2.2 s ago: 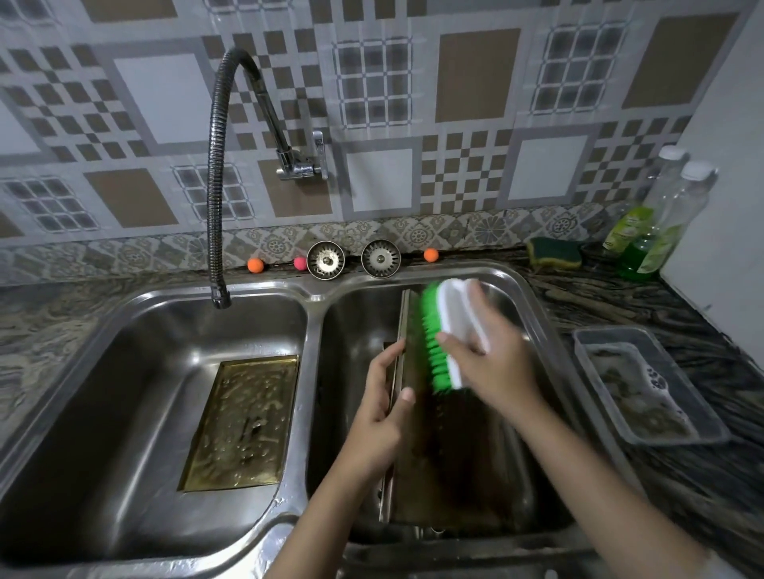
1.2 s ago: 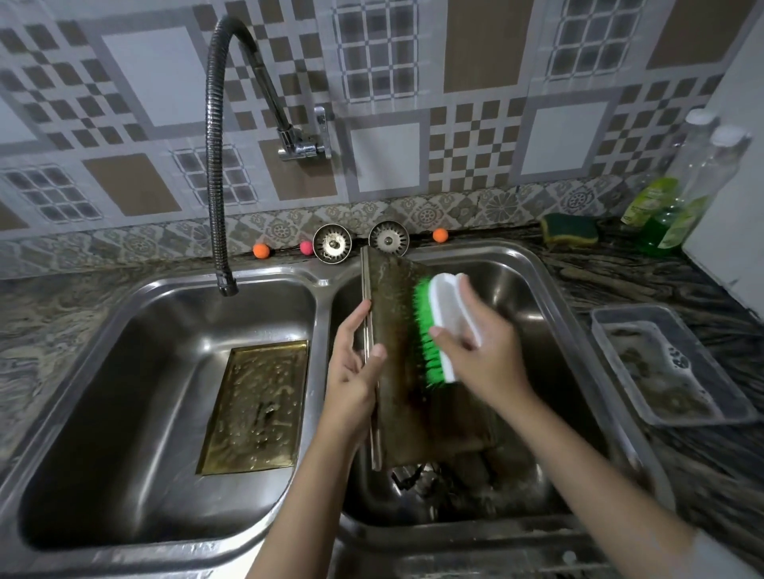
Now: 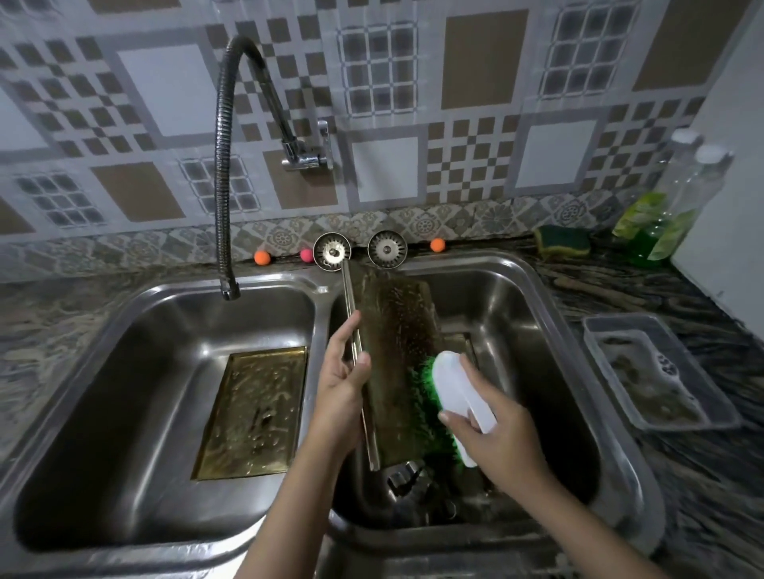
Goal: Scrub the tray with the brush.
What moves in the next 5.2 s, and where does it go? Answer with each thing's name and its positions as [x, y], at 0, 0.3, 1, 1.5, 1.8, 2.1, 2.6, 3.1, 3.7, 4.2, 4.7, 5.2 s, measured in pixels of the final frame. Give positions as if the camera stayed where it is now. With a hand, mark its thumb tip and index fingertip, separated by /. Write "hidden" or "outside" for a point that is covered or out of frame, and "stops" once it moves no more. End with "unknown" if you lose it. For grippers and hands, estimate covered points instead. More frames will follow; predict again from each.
white scrub brush with green bristles: [454, 404] [457, 373] [466, 343] [416, 374] [429, 375] [451, 370] [555, 348] [636, 362] [526, 365] [454, 389] [499, 335] [480, 346]
brown metal baking tray: [400, 364] [418, 371] [391, 379] [226, 380] [247, 403] [255, 409] stops
brown metal baking tray: hidden hidden hidden [417, 389] [417, 389] [417, 389] [433, 386] [445, 379] [487, 374] [488, 399] [501, 411] [504, 355]
left hand: [375, 350]/[365, 313] [418, 365]/[426, 329] [329, 396]/[339, 372] [170, 395]/[179, 374] [199, 413]/[211, 396] [245, 346]/[245, 334] [403, 391]/[407, 390] [412, 377]/[411, 349] [427, 368]/[432, 344] [411, 395]/[419, 376] [419, 391]/[429, 376] [432, 352]/[445, 336]
right hand: [437, 421]/[458, 354] [398, 428]/[433, 345] [446, 371]/[456, 333] [412, 367]/[418, 336] [414, 386]/[429, 339] [434, 380]/[462, 326] [543, 358]/[571, 302] [620, 371]/[639, 326] [514, 363]/[528, 313] [451, 402]/[452, 340] [487, 337]/[503, 291] [468, 354]/[492, 301]

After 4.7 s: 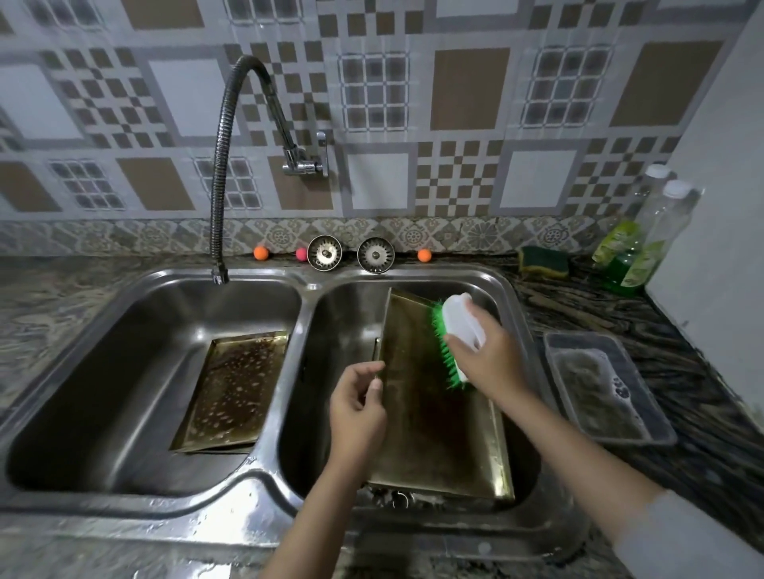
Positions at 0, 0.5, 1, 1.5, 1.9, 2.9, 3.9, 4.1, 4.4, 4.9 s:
white scrub brush with green bristles: [458, 338] [434, 344] [420, 369] [470, 340] [457, 327] [418, 379] [479, 337] [451, 349] [448, 343] [456, 299]
brown metal baking tray: [437, 400] [444, 349] [427, 328] [434, 349] [457, 390] [375, 336] [425, 350] [423, 352] [437, 389] [434, 382]
left hand: [376, 380]/[384, 366] [391, 346]/[401, 331] [368, 332]/[373, 317] [368, 344]/[377, 333] [387, 368]/[399, 359] [323, 341]/[329, 330] [429, 340]/[431, 321] [435, 336]/[430, 308] [412, 369]/[413, 328] [399, 369]/[397, 332]
right hand: [446, 338]/[467, 298] [421, 350]/[449, 305] [410, 386]/[434, 326] [457, 346]/[483, 300] [445, 332]/[467, 281] [413, 385]/[432, 336] [454, 359]/[457, 323] [444, 356]/[440, 335] [438, 347]/[453, 309] [443, 295]/[472, 257]

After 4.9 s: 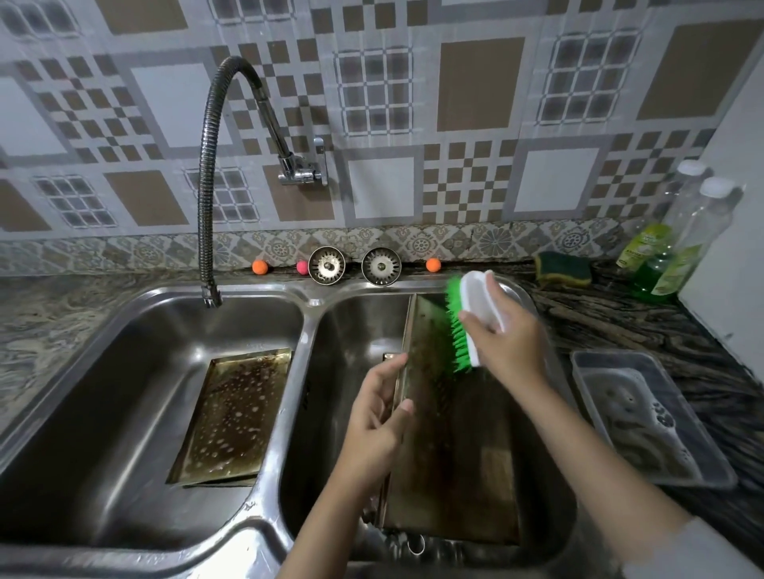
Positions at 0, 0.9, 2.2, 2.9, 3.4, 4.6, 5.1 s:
white scrub brush with green bristles: [473, 319] [406, 423] [430, 426] [459, 398] [481, 400] [377, 383] [395, 416]
brown metal baking tray: [454, 424] [412, 368] [389, 387] [421, 409] [438, 405] [225, 384] [239, 409]
left hand: [411, 402]/[408, 359] [379, 368]/[362, 333] [356, 383]/[346, 347] [395, 380]/[418, 381] [400, 381]/[418, 379] [171, 399]/[181, 384] [199, 418]/[206, 407]
right hand: [458, 316]/[490, 271] [399, 445]/[416, 378] [422, 432]/[436, 372] [424, 395]/[449, 359] [450, 392]/[475, 370] [367, 381]/[372, 359] [386, 419]/[409, 377]

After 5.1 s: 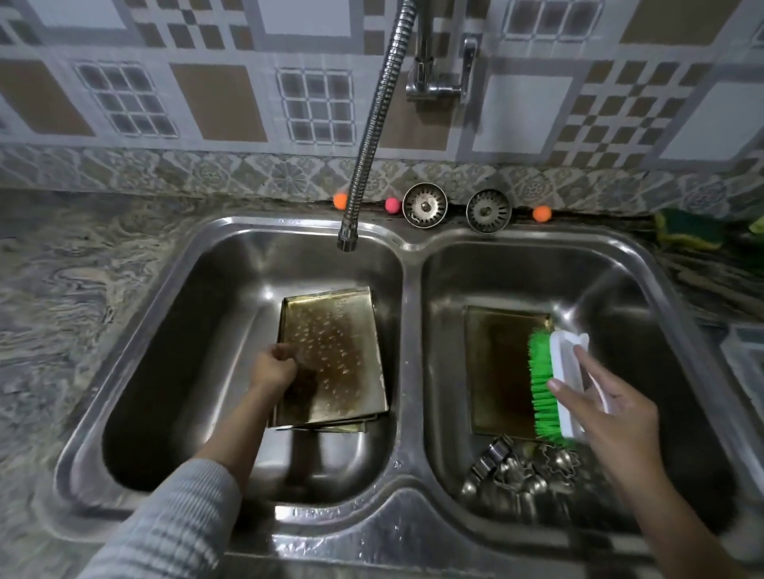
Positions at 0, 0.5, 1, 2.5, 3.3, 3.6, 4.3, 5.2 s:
white scrub brush with green bristles: [559, 386] [719, 368] outside [574, 366] [638, 329] [622, 324] [600, 361] [606, 316]
brown metal baking tray: [509, 372] [509, 372] [536, 377] [636, 395] [670, 442] [677, 461] [620, 350] [654, 374]
left hand: [292, 365]/[294, 352] [489, 325]/[476, 313] [482, 384]/[482, 374] [524, 367]/[541, 351] [547, 373]/[566, 356] [553, 384]/[574, 367] [531, 358]/[546, 340] [546, 361]/[564, 348]
right hand: [549, 388]/[574, 345] [704, 374]/[745, 319] outside [568, 375]/[580, 314] [627, 332]/[656, 281] [607, 325]/[634, 276] [589, 364]/[617, 310] [596, 317]/[628, 267]

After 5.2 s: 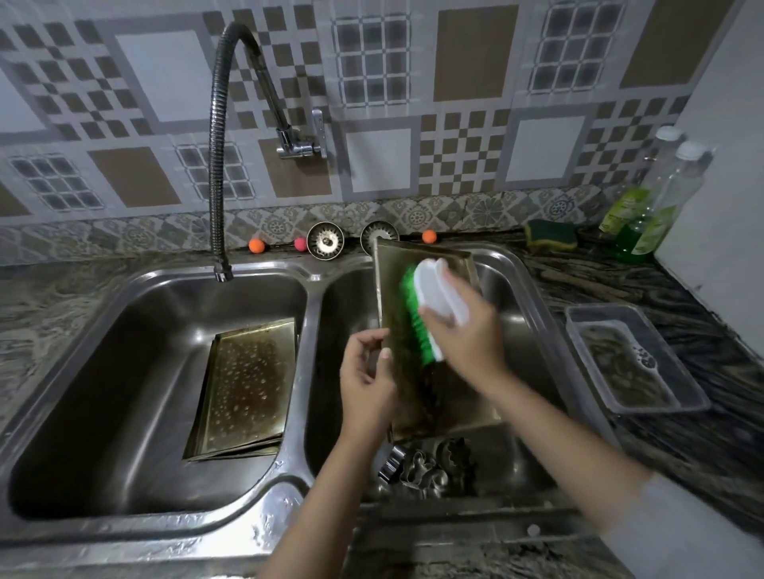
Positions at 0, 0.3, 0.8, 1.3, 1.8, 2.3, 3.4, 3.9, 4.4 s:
white scrub brush with green bristles: [432, 308] [397, 341] [445, 343] [435, 374] [497, 324] [474, 343] [421, 296] [421, 304] [407, 342]
brown metal baking tray: [432, 343] [413, 321] [389, 311] [394, 329] [420, 333] [421, 357] [432, 387] [416, 366] [399, 341]
left hand: [386, 351]/[390, 336] [364, 339]/[369, 322] [347, 325]/[354, 312] [340, 340]/[347, 327] [349, 346]/[354, 329] [438, 340]/[437, 312] [399, 382]/[384, 327] [382, 367]/[364, 316] [391, 355]/[358, 307]
right hand: [422, 309]/[443, 266] [385, 354]/[397, 302] [436, 342]/[457, 305] [429, 378]/[441, 325] [468, 349]/[476, 305] [448, 372]/[446, 335] [413, 303]/[432, 246] [409, 307]/[434, 254] [393, 355]/[422, 298]

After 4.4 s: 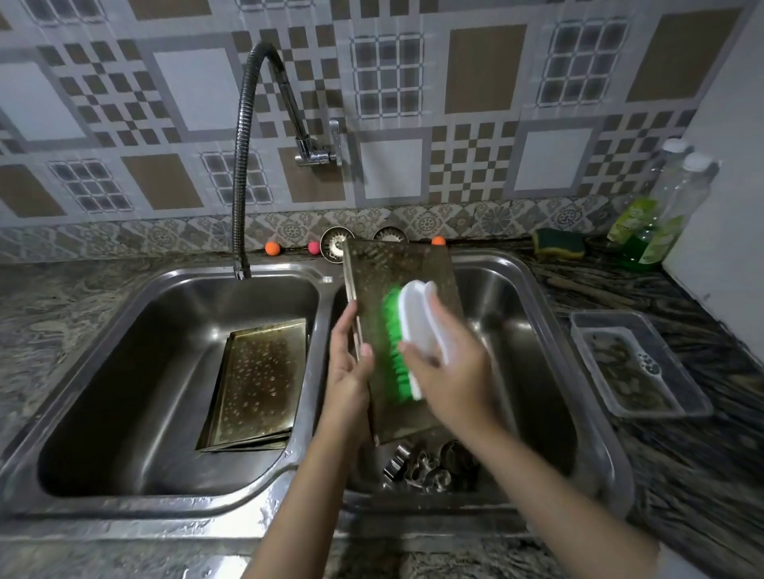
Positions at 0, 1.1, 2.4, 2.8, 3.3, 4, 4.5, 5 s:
white scrub brush with green bristles: [413, 339] [471, 359] [455, 332] [492, 318] [419, 310] [358, 336] [398, 353] [524, 354]
brown metal baking tray: [406, 337] [395, 352] [411, 368] [430, 372] [353, 372] [253, 364] [258, 373] [258, 373]
left hand: [398, 349]/[368, 303] [361, 360]/[345, 317] [420, 371]/[409, 321] [407, 361]/[398, 333] [292, 378]/[297, 359] [206, 367]/[212, 350] [268, 343]/[271, 332] [408, 453]/[415, 434]
right hand: [399, 350]/[429, 297] [456, 362]/[488, 320] [420, 348]/[438, 307] [463, 337]/[476, 303] [395, 327]/[408, 295] [349, 326]/[373, 306] [383, 345]/[420, 321] [510, 351]/[540, 321]

